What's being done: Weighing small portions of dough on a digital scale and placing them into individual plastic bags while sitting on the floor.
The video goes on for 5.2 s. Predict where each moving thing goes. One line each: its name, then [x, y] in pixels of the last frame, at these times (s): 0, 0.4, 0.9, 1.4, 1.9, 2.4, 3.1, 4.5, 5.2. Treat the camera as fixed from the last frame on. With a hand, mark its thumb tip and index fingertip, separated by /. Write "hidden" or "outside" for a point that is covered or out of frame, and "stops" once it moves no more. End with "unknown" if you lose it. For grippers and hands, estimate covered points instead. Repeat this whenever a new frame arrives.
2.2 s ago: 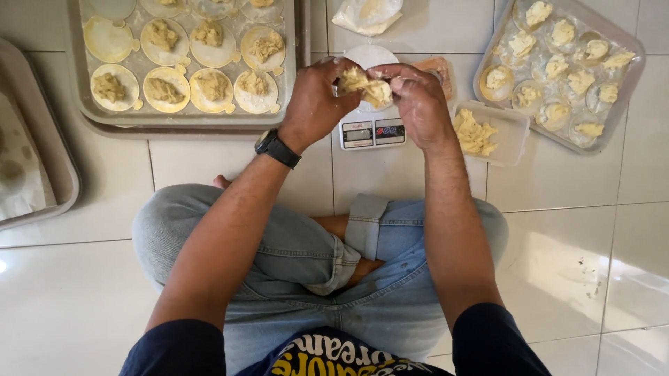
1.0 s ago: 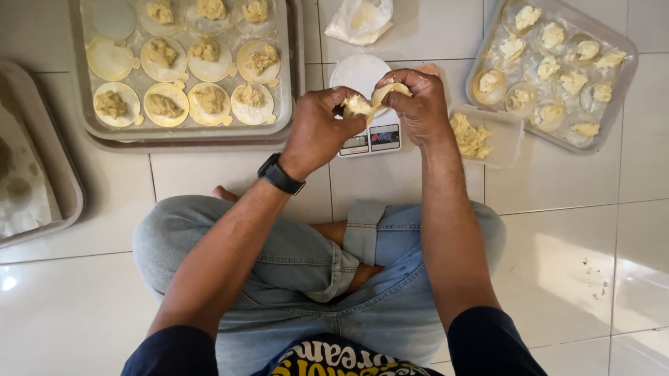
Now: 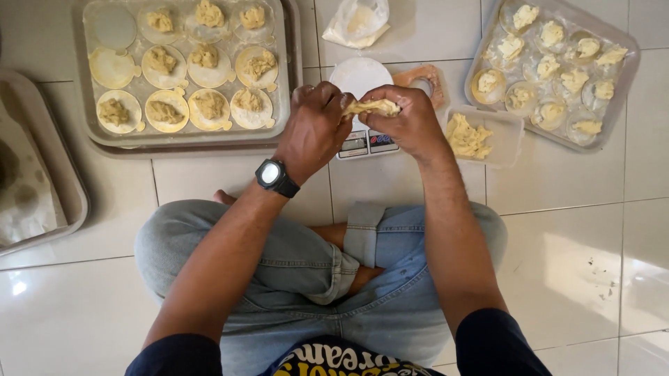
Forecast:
larger lump of yellow dough: [355, 108] [348, 108] [342, 119] [328, 93] [329, 91] [330, 90] [329, 89] stops
small piece of yellow dough: [385, 107] [377, 111] [415, 76] [367, 84] [366, 81] [360, 87] [354, 89] [353, 92] [357, 88]
left hand: [351, 114]/[354, 102] [349, 111]/[351, 110] [342, 127]/[346, 115] [332, 106]/[333, 86] [330, 104]/[332, 85] [332, 103]/[334, 86] [332, 101]/[333, 85] stops
right hand: [364, 121]/[364, 103] [364, 110]/[360, 102] [415, 85]/[416, 67] [389, 100]/[376, 59] [374, 101]/[383, 55] [384, 95]/[381, 62] [400, 83]/[397, 48] [364, 112]/[366, 61] [385, 89]/[384, 62]

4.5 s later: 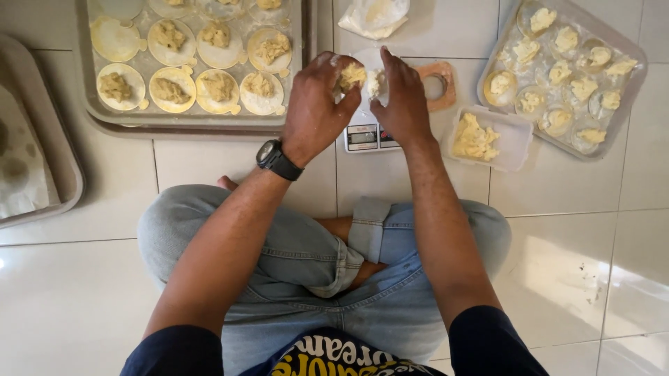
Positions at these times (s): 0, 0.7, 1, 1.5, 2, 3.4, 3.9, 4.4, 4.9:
larger lump of yellow dough: [352, 76] [351, 74] [349, 73] [213, 2] outside outside outside outside outside
small piece of yellow dough: [374, 82] [380, 79] [390, 70] [314, 59] outside [114, 38] [116, 35] [120, 41] [119, 41]
left hand: [354, 89]/[357, 69] [355, 86]/[357, 67] [352, 85]/[355, 66] [232, 27]/outside outside outside outside outside outside
right hand: [376, 104]/[384, 51] [400, 82]/[402, 54] [414, 69]/[415, 53] [346, 59]/[349, 33] outside [150, 25]/[120, 2] [147, 15]/[120, 1] [152, 50]/[117, 25] [136, 43]/[105, 27]

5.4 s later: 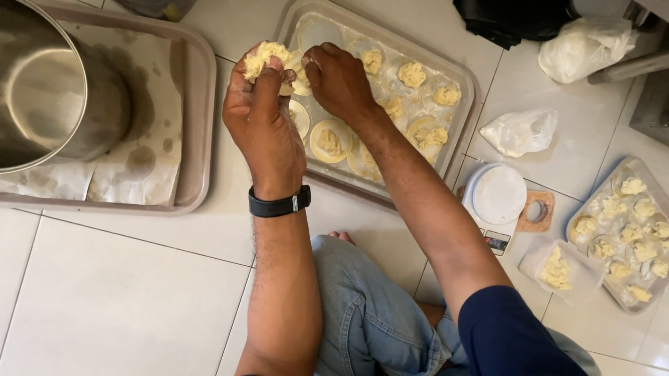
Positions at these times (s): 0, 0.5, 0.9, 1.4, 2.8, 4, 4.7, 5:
larger lump of yellow dough: [267, 59] [269, 59] [267, 59] [268, 59] [341, 63] [526, 215] [539, 185] [537, 181]
small piece of yellow dough: [302, 79] [303, 79] [301, 81] [351, 92] stops
left hand: [273, 73]/[263, 48] [274, 71]/[268, 49] [272, 74]/[265, 48] [274, 72]/[268, 49] [355, 79]/[343, 48] [518, 230]/[529, 207] [534, 202]/[545, 178] [530, 199]/[542, 175]
right hand: [311, 64]/[309, 63] [321, 80]/[310, 53] [321, 79]/[317, 67] [324, 81]/[313, 57] [373, 130]/[367, 107] [554, 211]/[604, 185] [502, 142]/[535, 97] [506, 141]/[544, 102]

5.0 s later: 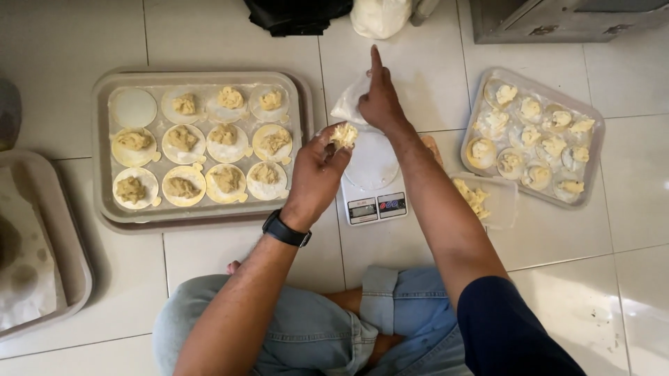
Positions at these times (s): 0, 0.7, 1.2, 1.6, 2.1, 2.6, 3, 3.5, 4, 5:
larger lump of yellow dough: [344, 135] [344, 136] [345, 140] [346, 141] [344, 141] [344, 142] [344, 141] [353, 143] [420, 183] [471, 184]
left hand: [345, 155]/[349, 127] [345, 154]/[348, 127] [344, 155]/[347, 129] [345, 154]/[348, 130] [343, 155]/[345, 130] [342, 154]/[344, 130] [345, 159]/[347, 131] [351, 170]/[356, 128] [420, 194]/[420, 179] [473, 196]/[484, 176]
right hand: [371, 99]/[375, 49] [386, 154]/[393, 110] [376, 172]/[396, 128] [375, 154]/[396, 116] [382, 149]/[402, 119] [380, 146]/[395, 120] [386, 95]/[404, 70] [382, 116]/[376, 105] [500, 190]/[498, 179] [475, 194]/[474, 187]

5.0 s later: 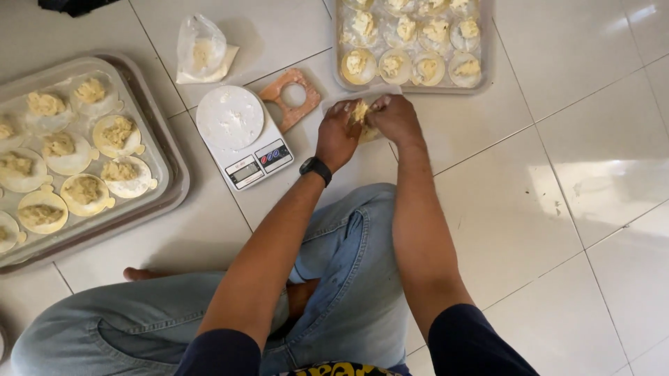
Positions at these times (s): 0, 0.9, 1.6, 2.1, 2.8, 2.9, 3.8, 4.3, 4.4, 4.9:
larger lump of yellow dough: [360, 111] [375, 106] [386, 83] [244, 131] [192, 135] [189, 136] [213, 128] [216, 134] [215, 133] [208, 142]
left hand: [358, 124]/[360, 98] [384, 137]/[347, 83] [364, 129]/[363, 94] [231, 135]/[232, 130] [188, 147]/[180, 134] [189, 154]/[178, 137] [216, 163]/[187, 120] [213, 170]/[191, 123] [214, 169]/[192, 123] [208, 168]/[188, 126]
right hand: [373, 119]/[375, 111] [378, 105]/[381, 103] [388, 95]/[396, 72] [247, 143]/[248, 123] [213, 141]/[195, 96] [234, 138]/[229, 70] [223, 134]/[215, 113] [237, 129]/[221, 110] [235, 129]/[219, 110] [222, 142]/[196, 118]

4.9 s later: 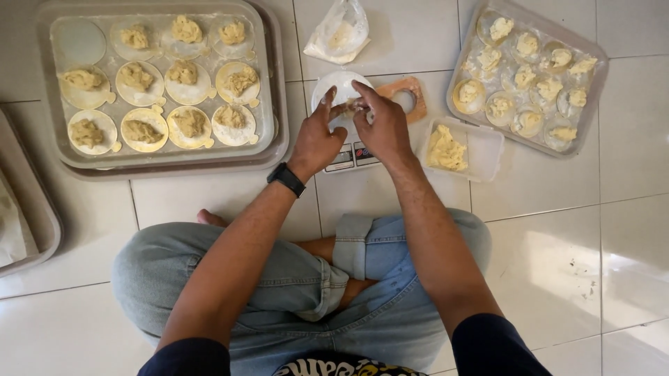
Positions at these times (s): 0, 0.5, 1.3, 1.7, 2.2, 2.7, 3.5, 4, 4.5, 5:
left hand: [336, 131]/[333, 86] [319, 116]/[315, 84] [317, 113]/[316, 79] [318, 115]/[317, 82] [319, 115]/[319, 82] [322, 118]/[322, 85] [348, 114]/[345, 91] [346, 113]/[343, 88] [347, 115]/[347, 105] [349, 118]/[348, 96]
right hand: [361, 113]/[352, 83] [363, 113]/[355, 88] [391, 96]/[391, 67] [394, 98]/[395, 68] [392, 98]/[391, 71] [348, 115]/[342, 77] [355, 99]/[363, 64] [355, 109]/[358, 80] [376, 101]/[378, 75] [362, 112]/[370, 74]

